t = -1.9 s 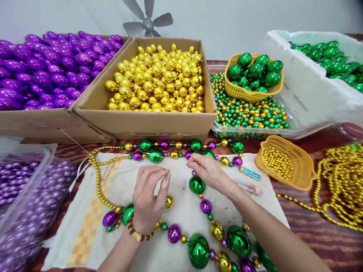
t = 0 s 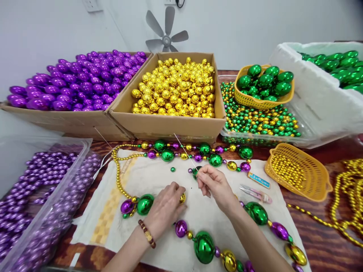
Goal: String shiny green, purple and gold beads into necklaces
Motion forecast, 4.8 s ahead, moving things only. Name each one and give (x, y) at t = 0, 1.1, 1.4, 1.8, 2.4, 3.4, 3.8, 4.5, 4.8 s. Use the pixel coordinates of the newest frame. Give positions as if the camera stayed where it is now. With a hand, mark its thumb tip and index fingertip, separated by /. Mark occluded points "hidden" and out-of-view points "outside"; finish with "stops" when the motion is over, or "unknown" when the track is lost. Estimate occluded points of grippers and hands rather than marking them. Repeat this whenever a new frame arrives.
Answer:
green, purple and gold bead necklace: (203, 243) (195, 176) stops
long thin beading needle: (186, 153) (180, 183) (180, 184) (181, 183) (180, 181) (178, 169) (174, 176) (173, 176) (160, 163)
shiny gold bead: (182, 198) (155, 161) (153, 159) (155, 159) (157, 161) (187, 181) (185, 187) (179, 183) (170, 177)
small green bead: (173, 169) (173, 169) (173, 169) (173, 169) (173, 169) (164, 164) (156, 161) (164, 166) (165, 169)
left hand: (181, 203)/(186, 195) (153, 162)/(155, 155) (149, 159)/(154, 155) (151, 159)/(155, 152) (154, 160)/(158, 152) (164, 163)/(167, 160) (154, 160)/(159, 155) (163, 165)/(167, 162) (164, 166)/(167, 164)
right hand: (199, 172)/(200, 179) (189, 193)/(191, 202) (190, 194)/(191, 202) (191, 193)/(192, 201) (189, 191)/(190, 198) (191, 186)/(193, 194) (191, 191)/(193, 200) (184, 187)/(186, 195) (178, 185)/(178, 187)

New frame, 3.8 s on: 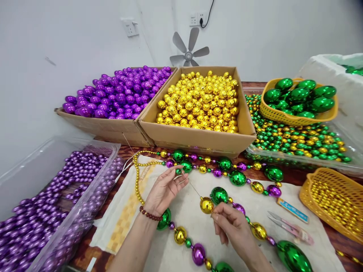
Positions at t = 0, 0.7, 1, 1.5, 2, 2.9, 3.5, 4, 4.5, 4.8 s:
green, purple and gold bead necklace: (219, 196) (219, 196) (219, 196) (212, 199) (215, 199) (215, 217) (196, 217) (198, 226) (212, 247) (215, 245)
long thin beading needle: (195, 190) (193, 190) (182, 174) (199, 189) (211, 173) hidden hidden hidden hidden hidden
shiny gold bead: (207, 205) (200, 199) (191, 191) (193, 197) (193, 198) (194, 200) (189, 202) (192, 201) (193, 214) (191, 218)
small green bead: (178, 172) (186, 179) (186, 182) hidden hidden (186, 193) (185, 194) (191, 194) (195, 200) (197, 204)
left hand: (177, 171)/(182, 166) (186, 178)/(190, 174) (186, 178)/(188, 176) (196, 182)/(199, 185) (203, 189)/(206, 193) (182, 183)/(183, 181) (151, 168)/(150, 160) (143, 160)/(147, 160) (187, 204)/(190, 201) (188, 214)/(191, 211)
right hand: (214, 211)/(215, 222) (206, 205)/(207, 214) (199, 202)/(198, 203) (204, 186)/(200, 188) (211, 171)/(210, 177) (246, 194)/(242, 196) (178, 182)/(175, 187) (192, 184)/(189, 190) (187, 201)/(185, 206) (173, 193)/(175, 195)

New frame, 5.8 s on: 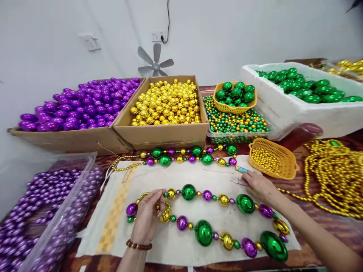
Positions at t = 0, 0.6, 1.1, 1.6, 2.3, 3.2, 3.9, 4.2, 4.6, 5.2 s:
green, purple and gold bead necklace: (189, 193) (188, 194) (189, 195) (188, 195) (187, 194) (183, 195) (185, 197) (183, 197) (179, 194) (181, 200)
shiny gold bead: (171, 194) (170, 194) (171, 196) (170, 197) (171, 194) (169, 188) (175, 192) (170, 186) (167, 186) (172, 195)
small green bead: (165, 194) (164, 195) (164, 197) (165, 195) (166, 192) (164, 184) (170, 186) (164, 184) (161, 182) (167, 187)
pink thread snips: (243, 182) (184, 172) (179, 169) (176, 176) (218, 173) (237, 185) stops
left hand: (163, 191)/(166, 191) (161, 192)/(163, 192) (162, 196)/(164, 193) (163, 203)/(168, 197) (163, 187)/(167, 188) (161, 181)/(164, 180) (161, 180)/(168, 178) (160, 179)/(162, 182) (158, 180)/(160, 179) (160, 179)/(168, 175)
right hand: (250, 185)/(244, 182) (188, 174)/(183, 173) (179, 170)/(180, 171) (180, 173)/(174, 174) (221, 175)/(217, 170) (171, 180)/(170, 183) (163, 183)/(163, 189) (164, 178)/(165, 181) (164, 182)/(165, 186) (161, 186)/(158, 188)

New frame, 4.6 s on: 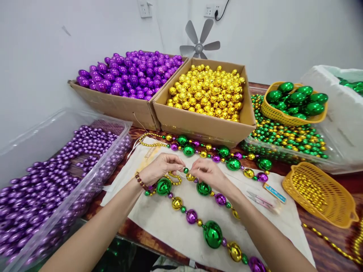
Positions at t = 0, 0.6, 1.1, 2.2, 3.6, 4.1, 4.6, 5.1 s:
green, purple and gold bead necklace: (204, 189) (204, 195) (205, 197) (206, 192) hidden hidden hidden hidden
shiny gold bead: (190, 176) (193, 186) (194, 187) (192, 177) hidden hidden hidden hidden
small green bead: (185, 170) (190, 177) (191, 177) (191, 170) hidden hidden hidden hidden
left hand: (185, 167)/(186, 167) (187, 167)/(195, 166) (189, 169)/(198, 165) (182, 167)/(180, 174) unknown
right hand: (190, 171)/(189, 175) (185, 174)/(181, 174) (185, 173)/(182, 174) (212, 170)/(206, 172) unknown

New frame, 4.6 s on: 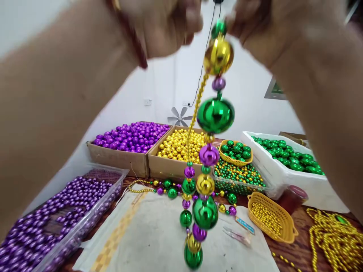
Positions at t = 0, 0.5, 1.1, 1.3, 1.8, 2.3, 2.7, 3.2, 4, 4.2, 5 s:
green, purple and gold bead necklace: (208, 155) (185, 173) (186, 170) (184, 173) (188, 180) (211, 172) (224, 158) (222, 137) (222, 140) (207, 141) (194, 211)
shiny gold bead: (218, 57) (192, 138) (196, 146) (194, 148) (197, 158) (219, 145) (229, 110) (246, 54) (229, 73) (224, 78) (187, 183)
small green bead: (219, 29) (194, 124) (199, 134) (199, 135) (199, 143) (221, 133) (237, 96) (263, 34) hidden hidden (193, 177)
left hand: (161, 34)/(190, 22) (187, 100)/(183, 108) (189, 98)/(191, 107) (188, 98)/(190, 108) (194, 120)/(197, 128) (212, 133)/(226, 139) (253, 103)/(244, 101) (257, 29)/(269, 44) (256, 28)/(235, 32) (251, 49)/(244, 43) (197, 172)/(196, 175)
right hand: (247, 0)/(250, 1) (200, 91)/(202, 101) (192, 114)/(192, 123) (192, 116)/(193, 124) (190, 119)/(192, 127) (208, 114)/(211, 122) (228, 84)/(230, 89) (254, 2)/(257, 6) (227, 7)/(230, 9) (218, 37)/(220, 42) (195, 161)/(195, 165)

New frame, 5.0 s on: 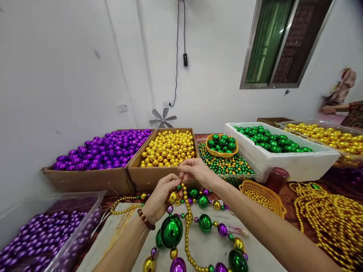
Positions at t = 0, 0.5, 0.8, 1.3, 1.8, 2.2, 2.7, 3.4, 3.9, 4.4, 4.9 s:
green, purple and gold bead necklace: (184, 230) (179, 236) (179, 242) (179, 256) (177, 257) (178, 261) (177, 266) (180, 267) (181, 259) stops
shiny gold bead: (173, 197) (170, 210) (168, 218) (166, 241) (170, 240) (173, 247) (177, 256) (180, 266) (180, 258) (180, 256) (180, 255)
small green bead: (179, 187) (176, 202) (175, 211) (175, 232) (176, 237) (177, 241) (179, 246) (181, 255) (182, 246) (181, 244) (181, 242)
left hand: (183, 180)/(183, 184) (182, 190)/(178, 194) (182, 204)/(180, 207) (181, 223)/(179, 224) (178, 224)/(178, 227) (182, 231)/(181, 235) (179, 228)/(177, 230) (185, 232)/(184, 236) (182, 231)/(181, 234) (180, 231)/(178, 235) (180, 230)/(181, 231)
right hand: (179, 169)/(180, 172) (183, 197)/(179, 201) (181, 226)/(177, 231) (177, 247)/(174, 252) (191, 216)/(189, 229) (182, 223)/(180, 229) (191, 229)/(189, 236) (184, 222)/(181, 227) (189, 231)/(185, 236) (183, 230)/(180, 234) (185, 230)/(183, 231)

